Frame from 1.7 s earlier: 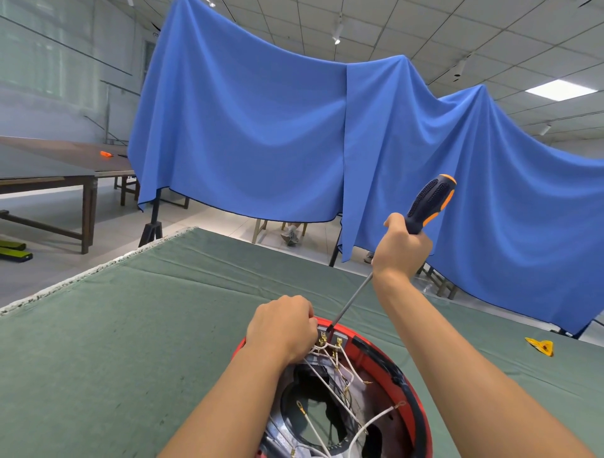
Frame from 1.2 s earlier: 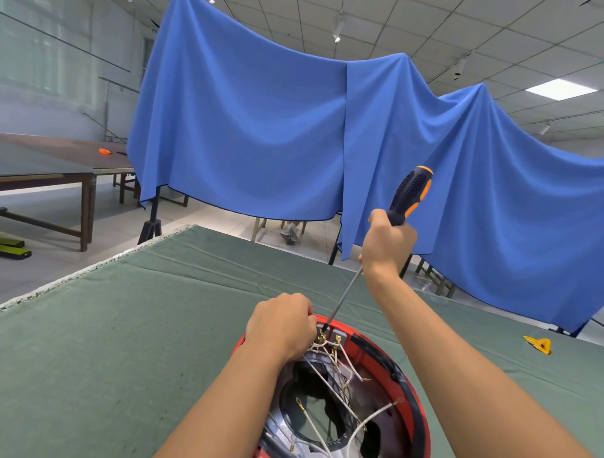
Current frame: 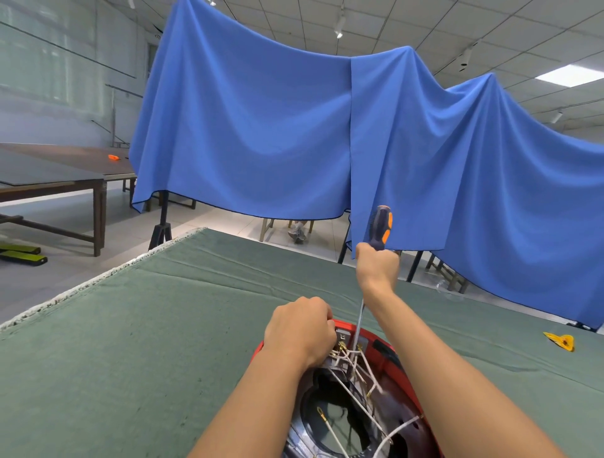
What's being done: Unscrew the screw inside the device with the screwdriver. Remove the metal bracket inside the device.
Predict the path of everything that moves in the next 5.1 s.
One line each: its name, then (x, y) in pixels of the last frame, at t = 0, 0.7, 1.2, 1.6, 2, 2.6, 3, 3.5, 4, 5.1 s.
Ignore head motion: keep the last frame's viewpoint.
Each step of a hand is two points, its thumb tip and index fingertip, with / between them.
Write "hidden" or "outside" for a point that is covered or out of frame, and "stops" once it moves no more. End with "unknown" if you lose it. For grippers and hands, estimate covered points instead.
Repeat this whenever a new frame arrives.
black and orange screwdriver: (377, 242) (446, 226) (473, 232) (463, 239) (455, 237) (422, 209) (412, 209) (436, 216) (508, 243) (457, 357)
round red appliance base: (347, 414) (349, 420) (356, 422) (358, 422) (360, 423) (358, 428) (361, 425) (361, 420) (360, 429) outside
branched white wire with brass terminals: (361, 364) (361, 364) (361, 364) (361, 364) (361, 364) (361, 364) (361, 364) (359, 381) (360, 385) (376, 371)
left hand: (329, 313)/(327, 317) (331, 317)/(328, 331) (329, 322)/(325, 325) (342, 321)/(332, 325) (347, 323)/(330, 329) (346, 325)/(332, 333) (345, 325)/(331, 333) (343, 325)/(329, 332) (324, 321)/(336, 312) (355, 334)/(358, 339)
right hand: (360, 252)/(363, 258) (410, 220)/(404, 245) (422, 225)/(438, 246) (414, 236)/(422, 257) (410, 235)/(413, 257) (394, 217)/(402, 227) (389, 223)/(391, 224) (405, 230)/(415, 234) (458, 232)/(441, 259) (417, 344)/(424, 342)

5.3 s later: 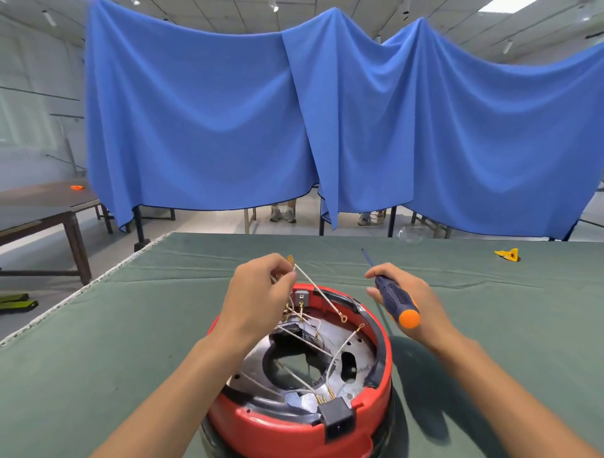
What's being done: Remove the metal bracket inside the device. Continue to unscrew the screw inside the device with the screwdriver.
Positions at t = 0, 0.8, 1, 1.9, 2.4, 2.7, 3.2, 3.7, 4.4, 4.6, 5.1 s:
black and orange screwdriver: (389, 292) (396, 334) (396, 334) (394, 354) (405, 264) (369, 281) (404, 276) (414, 249) (391, 210) (403, 214) (421, 237)
round red appliance base: (300, 379) (300, 379) (300, 379) (297, 362) (297, 363) (296, 362) (296, 364) (297, 359) (335, 348) (333, 346) (328, 344)
branched white wire with brass terminals: (308, 280) (365, 276) (379, 264) (414, 324) stops
left hand: (293, 271)/(296, 281) (352, 269)/(356, 276) (342, 268)/(346, 254) (324, 285)/(341, 285) (319, 285)/(335, 283) (320, 287)/(335, 286) (309, 288)/(328, 278) (308, 286)/(311, 285) (290, 288)/(295, 285) (303, 286)/(310, 271) (302, 284)/(310, 274)
right hand: (370, 294)/(367, 282) (368, 302)/(370, 310) (389, 294)/(392, 304) (365, 311)/(387, 305) (409, 259)/(385, 252) (379, 291)/(365, 271) (377, 270)/(395, 291) (382, 250)/(390, 257) (358, 222)/(367, 234) (372, 222)/(387, 231) (391, 238)/(399, 249)

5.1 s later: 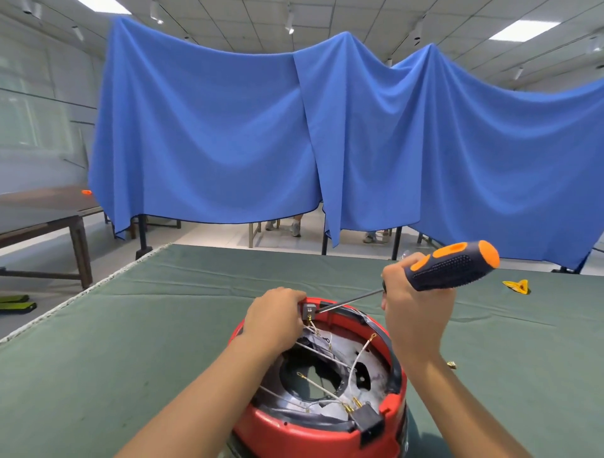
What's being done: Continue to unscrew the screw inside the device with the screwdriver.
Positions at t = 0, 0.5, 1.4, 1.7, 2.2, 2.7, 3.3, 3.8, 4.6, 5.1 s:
black and orange screwdriver: (420, 275) (423, 283) (403, 269) (403, 240) (424, 243) (425, 247) (413, 259) (420, 249) (411, 262) (417, 255)
round red appliance base: (316, 382) (308, 389) (307, 392) (306, 389) (307, 386) (305, 379) stops
right hand: (389, 270)/(397, 282) (394, 271)/(396, 284) (368, 250)/(368, 282) (373, 241)/(367, 257) (389, 240)/(393, 257) (392, 240)/(389, 262) (381, 252)/(383, 268) (388, 245)/(393, 260) (380, 255)/(383, 271) (384, 247)/(386, 267)

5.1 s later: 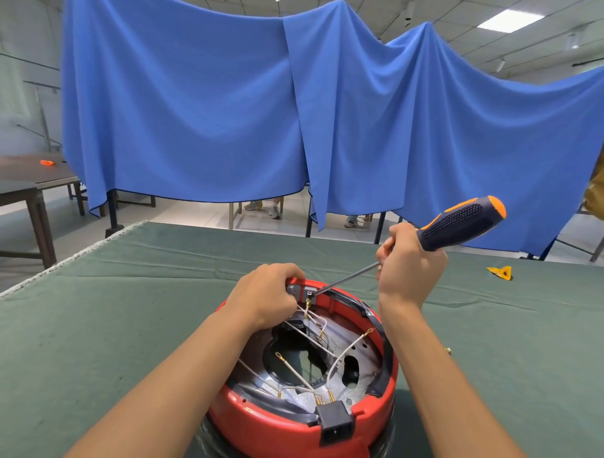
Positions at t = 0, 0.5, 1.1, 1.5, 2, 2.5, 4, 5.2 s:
black and orange screwdriver: (429, 237) (438, 231) (427, 229) (400, 251) (404, 243) (447, 212) (420, 248) (419, 252)
round red appliance base: (301, 371) (303, 370) (305, 369) (305, 369) (305, 369) (305, 369) (301, 369) (300, 357)
short white wire with brass terminals: hidden (313, 349) (313, 349) (317, 368) (319, 318) (345, 237) (391, 330) hidden
left hand: (287, 296)/(308, 277) (285, 294)/(303, 279) (292, 297)/(301, 304) (300, 343)/(305, 337) (291, 324)/(280, 320) (331, 240)/(331, 248) (277, 300)/(279, 271) (286, 278)/(300, 265)
right hand: (392, 228)/(396, 250) (401, 228)/(404, 238) (389, 221)/(387, 247) (367, 243)/(360, 268) (365, 231)/(363, 263) (392, 190)/(395, 202) (395, 242)/(401, 261) (389, 240)/(380, 248)

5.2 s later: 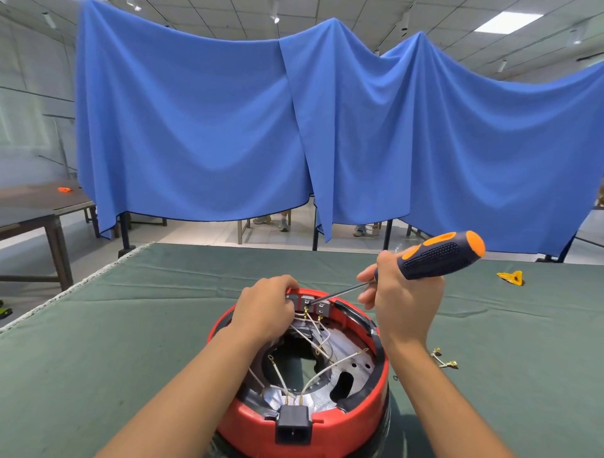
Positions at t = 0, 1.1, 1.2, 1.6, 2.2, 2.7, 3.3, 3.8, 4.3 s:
black and orange screwdriver: (410, 265) (410, 239) (406, 242) (412, 251) (390, 233) (385, 204) (414, 231) (396, 211) (406, 222)
right hand: (381, 253)/(369, 264) (381, 233)/(375, 244) (377, 236)/(374, 252) (384, 242)/(370, 263) (366, 211)/(376, 237) (376, 184)/(377, 194) (408, 205)/(399, 221) (391, 198)/(385, 207) (396, 207)/(389, 218)

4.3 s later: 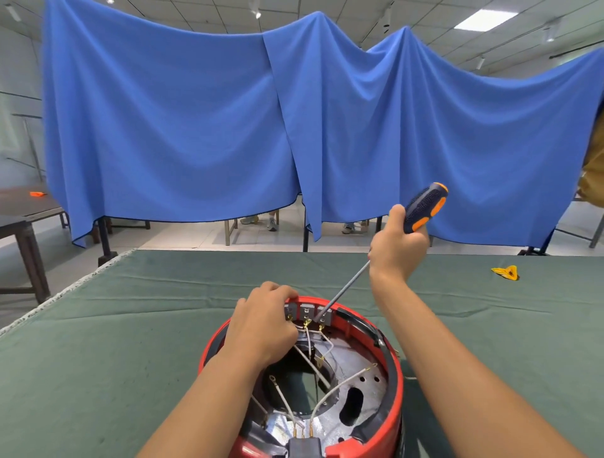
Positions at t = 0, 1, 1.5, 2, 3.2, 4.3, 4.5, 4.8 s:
black and orange screwdriver: (410, 223) (463, 241) (456, 253) (418, 211) (419, 209) (445, 242) (450, 242) (443, 248)
round red appliance base: (302, 389) (302, 395) (305, 397) (307, 397) (312, 398) (311, 398) (308, 399) (303, 403)
left hand: (284, 313)/(297, 284) (294, 317)/(289, 285) (294, 316)/(290, 286) (294, 312)/(291, 287) (291, 314)/(291, 287) (279, 317)/(287, 317) (283, 326)/(284, 331) (298, 358)/(283, 341)
right hand: (398, 207)/(391, 219) (423, 221)/(431, 243) (418, 234)/(418, 256) (385, 209)/(394, 223) (391, 209)/(396, 219) (414, 229)/(414, 240) (414, 229)/(417, 246) (406, 235)/(410, 254)

